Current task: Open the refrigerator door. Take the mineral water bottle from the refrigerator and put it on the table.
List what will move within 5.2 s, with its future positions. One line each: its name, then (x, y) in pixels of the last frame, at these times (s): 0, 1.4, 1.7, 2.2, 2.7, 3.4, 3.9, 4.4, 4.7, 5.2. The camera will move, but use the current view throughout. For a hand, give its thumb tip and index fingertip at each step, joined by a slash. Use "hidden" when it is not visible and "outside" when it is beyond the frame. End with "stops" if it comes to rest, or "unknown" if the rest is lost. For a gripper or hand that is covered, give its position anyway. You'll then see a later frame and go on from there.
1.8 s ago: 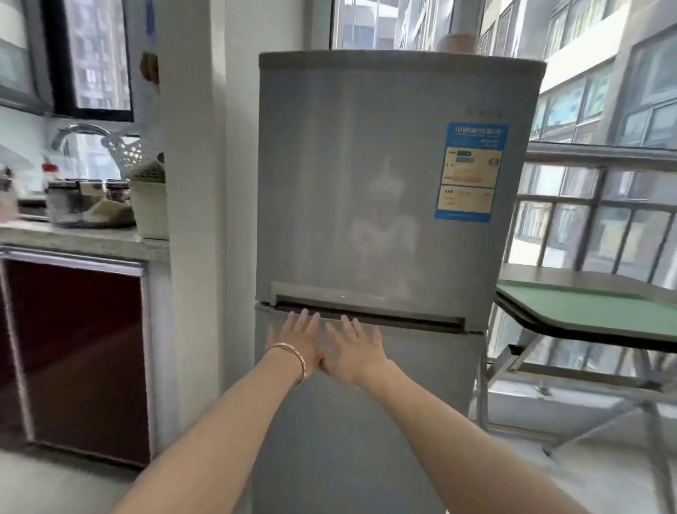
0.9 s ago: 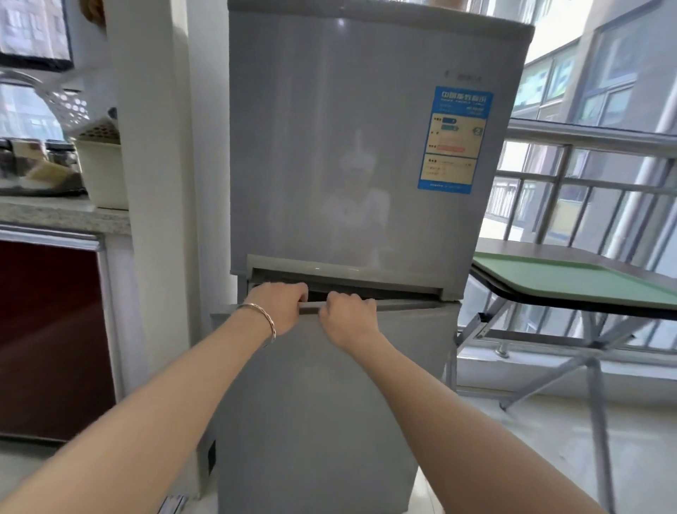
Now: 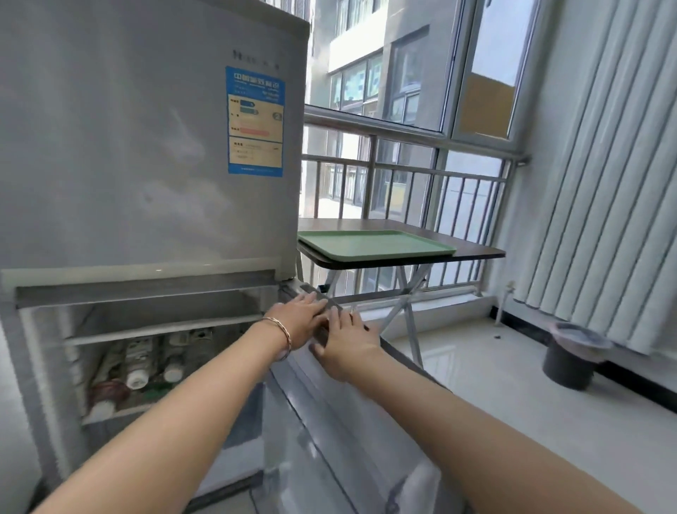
grey lower refrigerator door: (354, 424) (357, 367) stops
unlabelled water bottle with green cap: hidden (223, 343) (223, 343) (225, 344) (222, 346) (303, 221) (336, 192) (321, 192) stops
left hand: (323, 313)/(326, 301) (222, 361)/(221, 344) (217, 355)/(211, 336) (209, 369)/(210, 343) (239, 361)/(236, 334) (316, 209)/(290, 191) (338, 194)/(328, 202) (331, 208)/(311, 204) (325, 205)/(316, 204) (247, 294)/(233, 304)
right hand: (317, 340)/(337, 305) (225, 380)/(231, 358) (221, 381)/(221, 363) (235, 374)/(229, 358) (226, 327)/(227, 313) (301, 266)/(306, 247) (322, 225)/(344, 206) (316, 220)/(333, 204) (319, 229)/(329, 201) (230, 329)/(238, 305)

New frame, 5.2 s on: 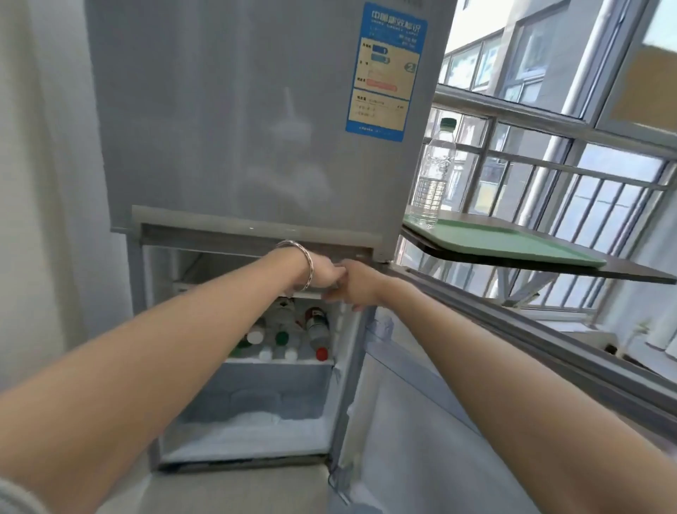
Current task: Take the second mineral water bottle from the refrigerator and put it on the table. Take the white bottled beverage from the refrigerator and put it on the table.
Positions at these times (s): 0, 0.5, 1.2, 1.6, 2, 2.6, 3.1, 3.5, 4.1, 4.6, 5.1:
water bottle with green-and-white label: (284, 319) (284, 319) (287, 320) (305, 318) (341, 283) (475, 155) (475, 182) (461, 178) (456, 187) stops
left hand: (346, 269)/(327, 278) (287, 335)/(289, 314) (270, 339)/(281, 312) (304, 331)/(298, 297) (356, 282)/(349, 269) (455, 153)/(444, 155) (482, 190)/(469, 211) (469, 193)/(464, 215) (395, 222)/(392, 235) (286, 309)/(278, 315) (253, 329)/(250, 330)
right hand: (322, 303)/(332, 280) (288, 360)/(292, 332) (294, 343)/(289, 323) (305, 305)/(306, 284) (342, 253)/(360, 223) (450, 205)/(472, 179) (457, 212)/(475, 201) (455, 211)/(468, 201) (393, 231)/(391, 215) (282, 334)/(282, 326) (252, 348)/(252, 333)

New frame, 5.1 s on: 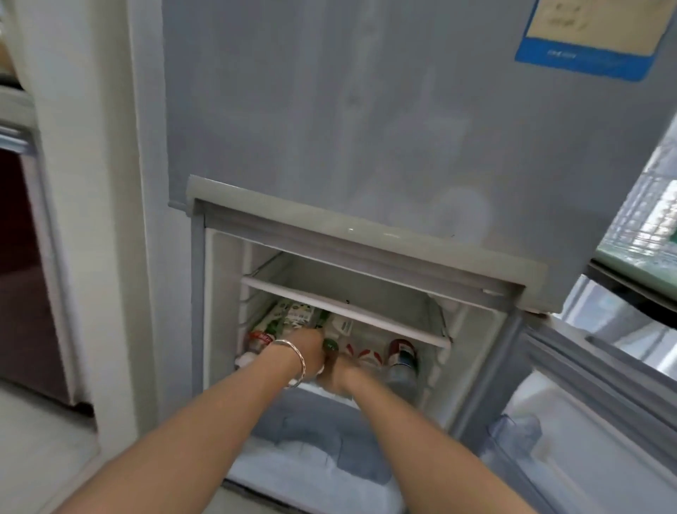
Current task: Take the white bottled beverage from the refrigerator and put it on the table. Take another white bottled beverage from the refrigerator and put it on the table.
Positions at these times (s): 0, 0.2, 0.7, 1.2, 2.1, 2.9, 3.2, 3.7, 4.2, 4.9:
white-capped bottle with pale green label: (338, 330) (338, 330) (341, 340) (405, 365) outside outside outside outside stops
left hand: (318, 353)/(316, 352) (313, 358)/(315, 355) (323, 364)/(331, 324) (433, 379)/(420, 349) outside outside outside outside (375, 311)/(409, 297) (286, 363)/(293, 322)
right hand: (314, 375)/(319, 354) (316, 379)/(317, 348) (346, 355)/(340, 329) (408, 318)/(438, 280) outside outside outside outside (365, 325)/(375, 283) (276, 369)/(283, 332)

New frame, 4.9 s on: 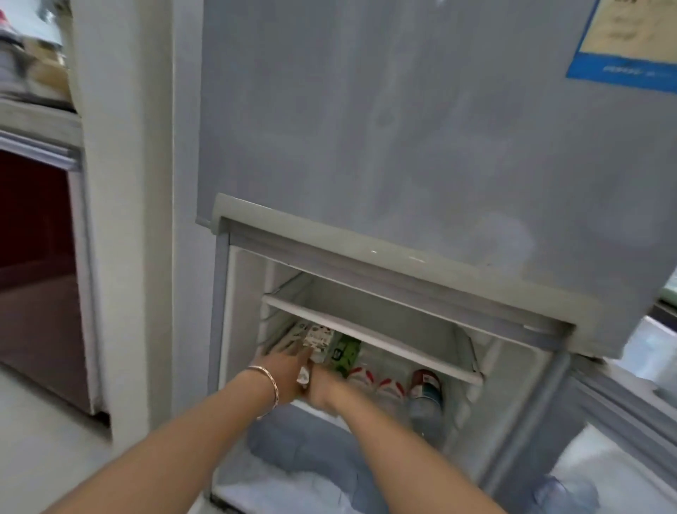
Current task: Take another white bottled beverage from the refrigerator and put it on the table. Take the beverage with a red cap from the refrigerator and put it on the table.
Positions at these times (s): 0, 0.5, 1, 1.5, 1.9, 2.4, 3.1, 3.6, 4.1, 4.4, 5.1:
white-capped bottle with yellow label: (315, 348) (323, 351) (346, 439) outside outside outside outside stops
red-capped bottle with red label: (425, 403) (425, 403) (425, 403) (425, 403) (425, 403) (425, 403) (425, 403) (425, 403) (430, 417) (439, 431) (475, 454)
left hand: (302, 388)/(312, 344) (292, 389)/(311, 342) (382, 424)/(387, 395) outside outside outside (460, 406)/(437, 408) (397, 437)/(403, 394) (382, 446)/(386, 405) (383, 443)/(399, 398) (527, 476)/(506, 415)
right hand: (292, 394)/(302, 355) (336, 377)/(334, 351) (364, 405)/(397, 346) (579, 403)/outside outside outside (454, 393)/(452, 381) (399, 438)/(410, 426) (411, 458)/(414, 438) (412, 463)/(421, 434) outside/(527, 416)

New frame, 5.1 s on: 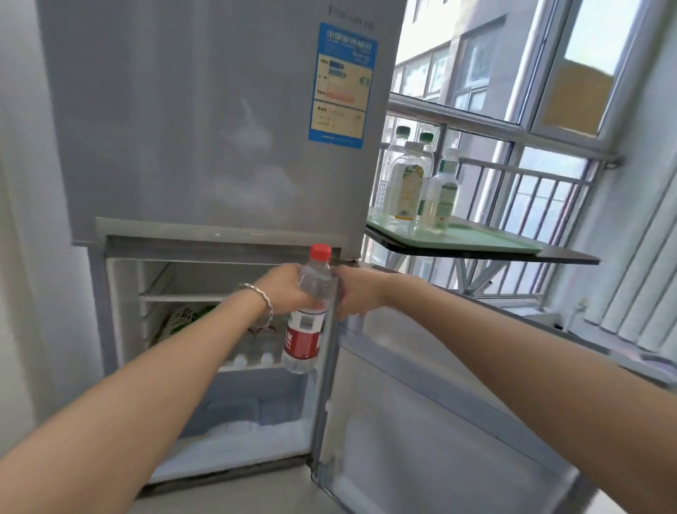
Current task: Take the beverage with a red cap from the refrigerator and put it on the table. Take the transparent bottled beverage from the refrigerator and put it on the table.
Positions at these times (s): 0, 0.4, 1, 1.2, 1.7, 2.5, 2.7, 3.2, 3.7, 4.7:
red-capped bottle with red label: (308, 309) (371, 230) (449, 178) (436, 184) stops
clear white-capped bottle with red logo: (268, 343) (268, 343) (268, 343) (268, 343) (268, 343) (268, 343) (268, 343) (263, 341) (274, 337) (411, 195)
left hand: (326, 308)/(318, 293) (392, 218)/(364, 193) (461, 187)/(444, 196) (448, 195)/(438, 200) (423, 206)/(419, 197) (285, 338)/(285, 306) (264, 355)/(263, 323) (252, 365)/(248, 338) (264, 354)/(256, 331) (436, 191)/(392, 159)
right hand: (331, 317)/(325, 291) (367, 268)/(366, 239) (435, 197)/(442, 197) (428, 207)/(432, 200) (427, 200)/(435, 184) (279, 336)/(284, 318) (274, 358)/(272, 344) (257, 370)/(257, 359) (282, 329)/(279, 313) (379, 239)/(410, 207)

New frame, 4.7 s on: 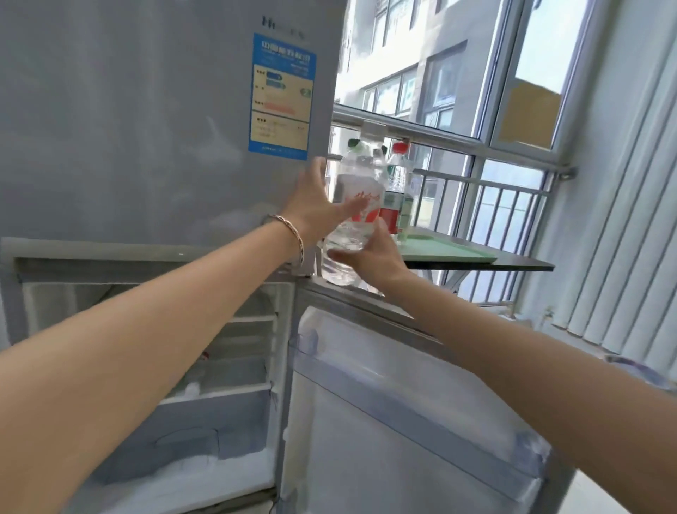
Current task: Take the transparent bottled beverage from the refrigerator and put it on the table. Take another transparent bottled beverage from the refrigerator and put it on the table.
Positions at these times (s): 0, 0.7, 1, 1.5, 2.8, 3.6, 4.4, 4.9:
clear white-capped bottle with red logo: (354, 207) (421, 198) stops
clear white-capped bottle with red logo: (196, 376) (196, 376) (196, 376) (196, 376) (194, 371) (240, 312) (379, 188) (379, 192)
left hand: (375, 202)/(333, 170) (426, 224)/(419, 242) (419, 222)/(410, 237) (318, 234)/(313, 197) (183, 394)/(175, 367) (254, 309)/(237, 287) (374, 213)/(376, 215) (338, 233)/(325, 228)
right hand: (324, 253)/(358, 219) (427, 220)/(423, 228) (411, 225)/(428, 211) (311, 241)/(326, 205) (194, 409)/(184, 388) (252, 284)/(251, 244) (357, 220)/(381, 201) (346, 223)/(350, 197)

